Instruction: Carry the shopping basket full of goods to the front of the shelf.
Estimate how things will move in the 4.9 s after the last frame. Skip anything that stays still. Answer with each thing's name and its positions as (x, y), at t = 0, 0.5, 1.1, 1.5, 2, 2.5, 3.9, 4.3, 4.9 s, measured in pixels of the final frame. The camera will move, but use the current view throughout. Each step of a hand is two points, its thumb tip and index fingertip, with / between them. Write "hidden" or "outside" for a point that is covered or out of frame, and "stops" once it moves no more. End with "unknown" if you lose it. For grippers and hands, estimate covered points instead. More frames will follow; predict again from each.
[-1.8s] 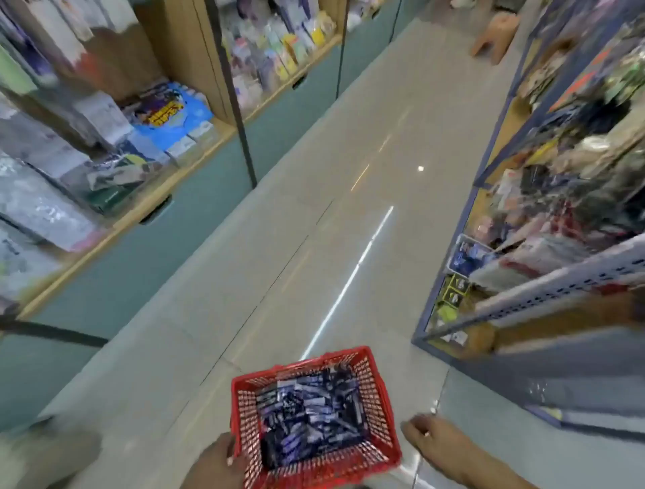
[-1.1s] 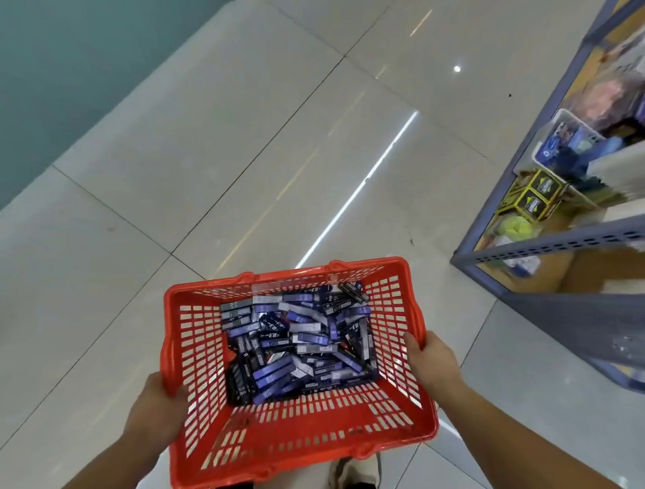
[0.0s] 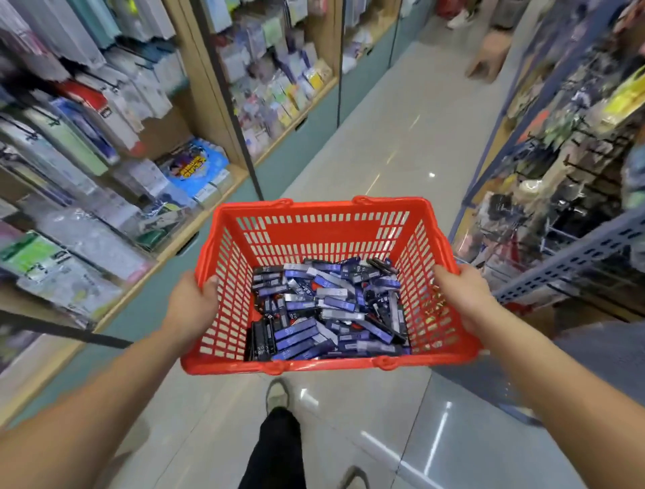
red plastic shopping basket: (329, 290) (325, 178) (391, 95) (411, 55) (452, 14) outside outside outside outside
left hand: (215, 270)/(209, 278) (242, 147)/(239, 152) (325, 65)/(318, 76) (357, 26)/(350, 35) outside outside outside outside outside
right hand: (437, 264)/(437, 272) (407, 176)/(407, 185) (463, 83)/(462, 96) (472, 42)/(475, 56) (507, 4)/(507, 19) outside outside outside outside

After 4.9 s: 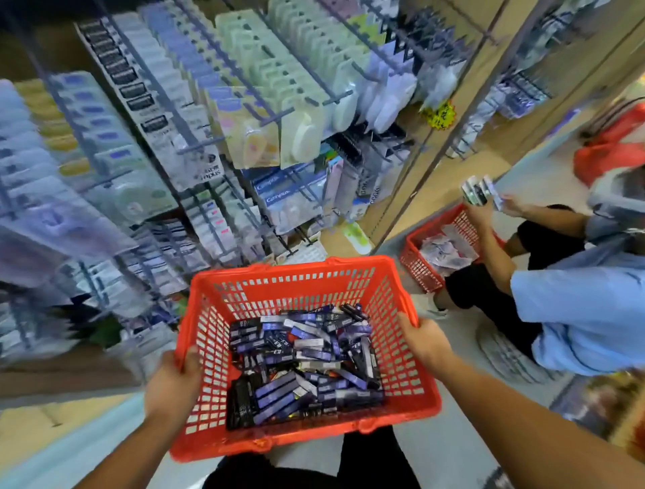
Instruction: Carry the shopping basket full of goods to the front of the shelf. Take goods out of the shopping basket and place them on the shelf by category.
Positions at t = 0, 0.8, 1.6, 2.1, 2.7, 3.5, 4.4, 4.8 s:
red plastic shopping basket: (302, 358) (292, 396) (301, 398) (297, 397) (289, 400) (286, 391) stops
left hand: (192, 348)/(187, 366) (223, 419)/(223, 440) (253, 422)/(246, 431) (250, 414)/(235, 412) (253, 418)/(237, 412) (275, 395)/(267, 386) (272, 395)/(257, 383) (278, 399)/(268, 383)
right hand: (398, 313)/(399, 330) (335, 344)/(344, 355) (333, 353)/(341, 353) (332, 346)/(339, 350) (316, 361)/(320, 345) (283, 387)/(275, 360) (279, 371)/(279, 363) (286, 368)/(282, 363)

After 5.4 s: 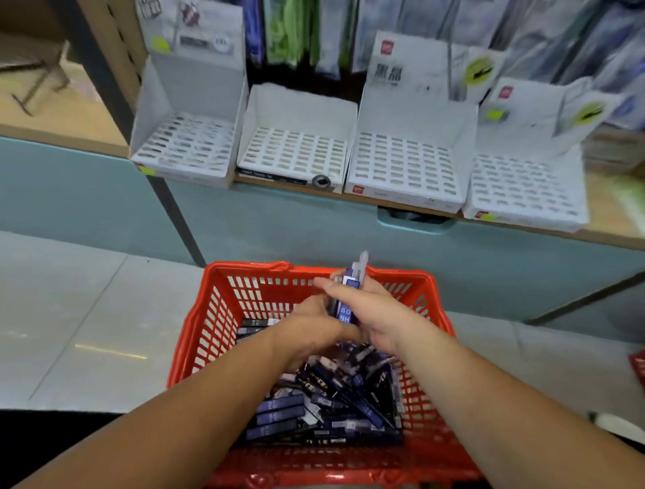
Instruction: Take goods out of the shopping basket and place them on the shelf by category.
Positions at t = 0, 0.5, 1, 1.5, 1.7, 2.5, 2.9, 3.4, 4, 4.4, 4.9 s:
clear pencil lead case: hidden hidden (448, 156) (481, 165) (484, 160) (493, 144) (482, 145) (489, 132) (483, 135) (482, 138) hidden
clear pencil lead case: hidden hidden hidden (429, 139) (438, 137) (459, 142) (450, 150) (447, 147) (444, 149) (445, 142) (463, 136)
blue HB pencil lead case: hidden hidden hidden (413, 135) (419, 131) (446, 137) (438, 144) (434, 142) (432, 142) (430, 139) (442, 132)
purple-blue pencil lead case: (347, 297) (374, 185) (416, 153) (402, 142) (405, 136) (432, 144) (426, 151) (422, 148) (415, 148) (411, 144) (419, 135)
left hand: (358, 345)/(356, 313) (393, 210)/(394, 214) (448, 180)/(427, 186) (438, 155)/(417, 164) (448, 152)/(424, 163) (465, 156)/(448, 163) (456, 164)/(438, 173) (453, 160)/(438, 168) (455, 163)/(440, 165) (456, 152)/(440, 162) (471, 147)/(453, 157)
right hand: (317, 285)/(325, 281) (364, 135)/(347, 175) (445, 108)/(423, 127) (472, 149)/(467, 150) (512, 121)/(513, 142) (498, 142)/(500, 138) (488, 150)/(487, 142) (490, 134)/(512, 121) (498, 130)/(495, 121) (492, 133)/(486, 125) (483, 121)/(485, 111)

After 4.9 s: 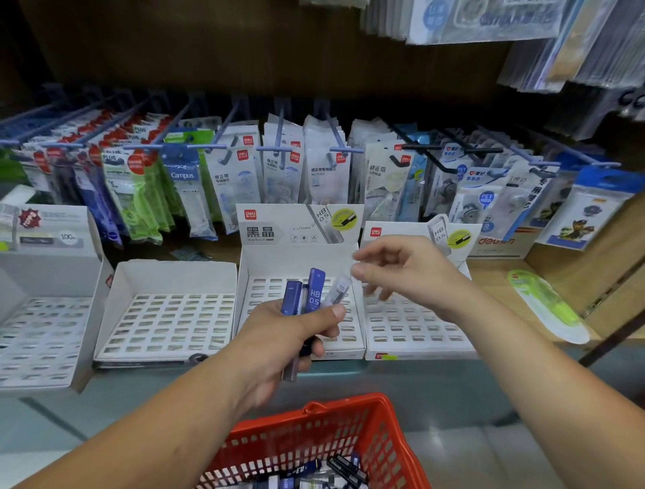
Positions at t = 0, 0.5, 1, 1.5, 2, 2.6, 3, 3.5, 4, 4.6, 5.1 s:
clear pencil lead case: (337, 292) (338, 279) (381, 270) (372, 276) hidden hidden hidden hidden hidden hidden hidden
blue HB pencil lead case: (314, 291) (299, 282) (303, 298) (319, 307) (320, 290) (346, 262) (339, 263) stops
dark navy pencil lead case: hidden hidden hidden (304, 304) (299, 291) (288, 284) (288, 283) (290, 281) (223, 291) (211, 284) (225, 274)
frosted white HB lead case: hidden hidden hidden hidden hidden hidden (273, 290) (268, 287) (168, 264) (161, 274) (191, 295)
purple-blue pencil lead case: (291, 299) (279, 286) (286, 296) (282, 298) (277, 288) (268, 292) (258, 292) (250, 287) (146, 274) (138, 289) (160, 302)
left hand: (344, 308)/(335, 312) (320, 283)/(319, 295) (315, 325)/(314, 321) (335, 307)/(329, 314) (320, 295)/(325, 296) (300, 306)/(297, 312) (302, 301)/(294, 309) (303, 299)/(294, 302) (198, 275)/(202, 285) (169, 280)/(177, 297) (190, 303)/(197, 304)
right hand: (355, 270)/(357, 258) (357, 272)/(350, 262) (391, 261)/(393, 253) (381, 271)/(379, 271) (325, 267)/(326, 256) (351, 254)/(345, 245) (336, 249)/(340, 246) (291, 264)/(292, 259) (231, 297)/(226, 283) (217, 270)/(203, 251) (223, 266)/(218, 256)

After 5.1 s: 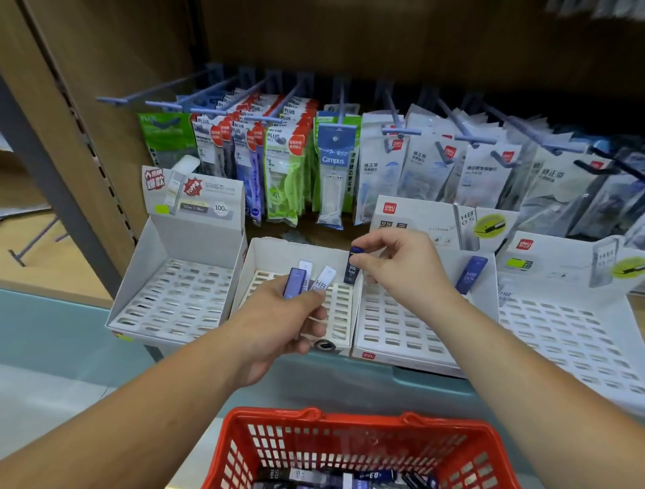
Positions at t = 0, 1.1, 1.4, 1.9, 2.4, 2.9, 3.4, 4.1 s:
frosted white HB lead case: (322, 281) (319, 289) (321, 288) (377, 259) (454, 267) (453, 272) stops
frosted white HB lead case: (304, 273) (304, 287) (305, 286) (360, 263) (408, 310) (413, 294) (422, 280) (461, 279)
purple-blue pencil lead case: (294, 283) (294, 295) (296, 294) (346, 277) (380, 306) (381, 305) (386, 299) (387, 312)
left hand: (322, 290)/(327, 291) (318, 299)/(321, 291) (317, 299)/(322, 293) (376, 272)/(380, 272) (404, 320)/(406, 325) (410, 308)/(411, 310) (417, 306)/(425, 302) (390, 292)/(410, 310)
right hand: (351, 257)/(351, 247) (345, 261)/(346, 259) (344, 261)/(346, 258) (387, 259)/(386, 246) (471, 256)/(474, 251) (465, 257)/(459, 254) (431, 268)/(429, 252) (474, 263)/(477, 257)

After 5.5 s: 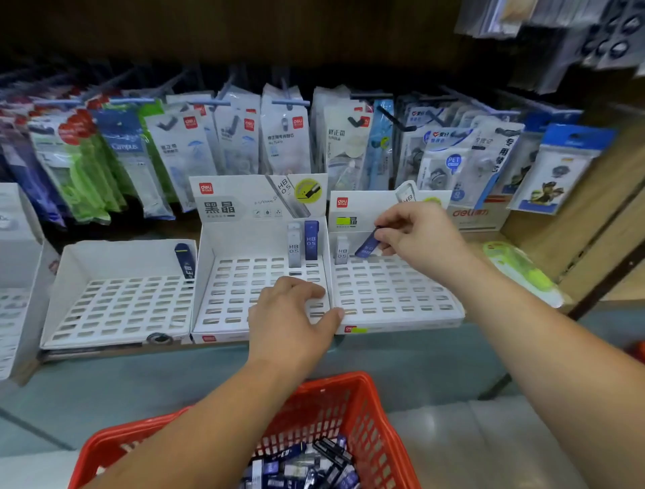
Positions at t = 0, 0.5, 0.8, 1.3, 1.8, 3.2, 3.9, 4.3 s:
purple-blue pencil lead case: (369, 244) (359, 244) (360, 248) (364, 263) (374, 236) (356, 244) (356, 244) hidden
left hand: (340, 305)/(323, 290) (340, 306)/(324, 289) (340, 307)/(325, 288) (340, 309)/(324, 287) (343, 304)/(329, 295) (338, 321)/(322, 292) outside outside
right hand: (382, 235)/(377, 230) (364, 234)/(353, 229) (363, 229)/(357, 222) (368, 267)/(373, 271) (378, 239)/(380, 224) (352, 279)/(358, 250) outside outside

